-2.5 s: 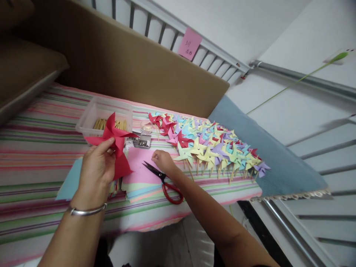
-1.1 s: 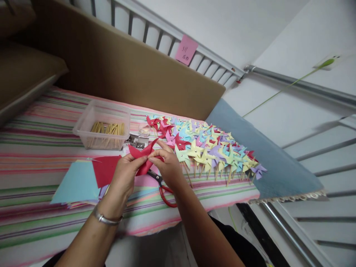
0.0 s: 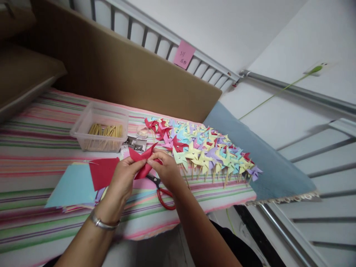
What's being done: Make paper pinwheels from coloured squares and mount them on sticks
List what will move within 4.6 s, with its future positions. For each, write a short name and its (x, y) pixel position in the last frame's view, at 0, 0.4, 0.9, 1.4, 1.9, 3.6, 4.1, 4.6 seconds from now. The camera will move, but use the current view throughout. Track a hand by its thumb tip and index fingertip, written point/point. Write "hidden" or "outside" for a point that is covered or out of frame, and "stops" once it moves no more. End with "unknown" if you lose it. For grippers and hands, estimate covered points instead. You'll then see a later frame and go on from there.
red paper pinwheel: (144, 158) (143, 159) (146, 160) (148, 160) (147, 160) (99, 140) (58, 138) (45, 138)
left hand: (149, 160)/(146, 161) (150, 161)/(147, 160) (152, 160)/(151, 159) (153, 162)/(151, 161) (153, 161)/(149, 161) (102, 141)/(97, 141) (67, 141)/(59, 139) (53, 139)/(44, 139)
right hand: (149, 161)/(148, 163) (150, 161)/(150, 162) (152, 160)/(153, 161) (153, 160)/(154, 162) (153, 160)/(154, 162) (160, 179)/(157, 171) (129, 131)/(123, 129) unknown

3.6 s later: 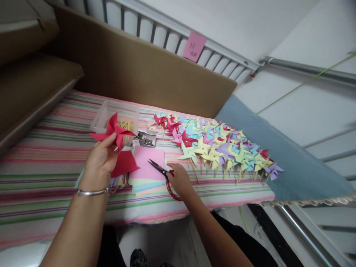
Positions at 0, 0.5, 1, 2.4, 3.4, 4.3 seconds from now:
red paper pinwheel: (114, 133) (82, 131) (72, 131) (188, 163) (182, 155) (181, 155)
left hand: (117, 134)/(113, 134) (88, 134)/(83, 132) (78, 132)/(72, 131) (184, 161)/(186, 161) (176, 152)/(180, 152) (177, 152)/(177, 153)
right hand: (169, 172)/(166, 164) (139, 126)/(134, 124) unknown

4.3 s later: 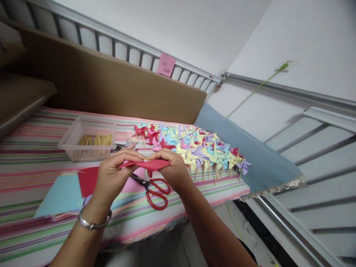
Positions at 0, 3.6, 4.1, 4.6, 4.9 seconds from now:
red paper pinwheel: (147, 164) hidden (240, 163) stops
wooden stick: (146, 158) hidden (241, 174) (247, 177) (247, 177)

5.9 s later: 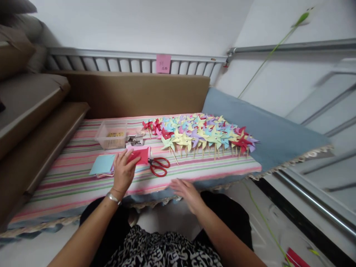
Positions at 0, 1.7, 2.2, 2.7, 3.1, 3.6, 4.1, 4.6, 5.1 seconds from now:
red paper square: (140, 156) (147, 151) (143, 149) (140, 148) (140, 148) (143, 151) stops
red-handled scissors: (153, 163) (153, 163) (152, 162) (167, 178) (161, 179) stops
right hand: (178, 177)/(173, 181) (156, 149)/(155, 151) (155, 169)/(154, 160) (160, 180)/(161, 177) (153, 180)/(155, 176) stops

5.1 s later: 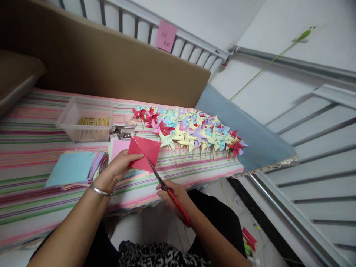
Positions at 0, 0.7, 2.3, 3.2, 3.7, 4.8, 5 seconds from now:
red paper square: (144, 154) (144, 154) (154, 159) (149, 160) stops
red-handled scissors: (166, 189) (167, 191) hidden (177, 198) stops
left hand: (146, 155)/(145, 155) (146, 156)/(145, 157) (158, 160)/(158, 155) (152, 161)/(151, 156) stops

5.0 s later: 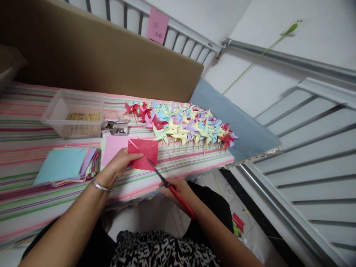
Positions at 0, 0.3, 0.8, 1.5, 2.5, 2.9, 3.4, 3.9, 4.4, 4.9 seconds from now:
red paper square: (142, 154) (143, 154) (144, 155) (140, 153) (155, 154) (143, 153) (143, 154) (144, 155) (144, 155) (141, 153)
red-handled scissors: (169, 186) (169, 186) (168, 186) (180, 194) (173, 152) (170, 165) (172, 190) (168, 187) (168, 187) (169, 191)
right hand: (160, 191)/(160, 190) (160, 191)/(160, 191) (160, 191)/(160, 193) (181, 202)/(173, 196) (162, 156)/(165, 145) (161, 171)/(160, 161) (163, 193)/(162, 192) (160, 191)/(161, 195) (160, 191)/(162, 195) (164, 198)/(162, 194)

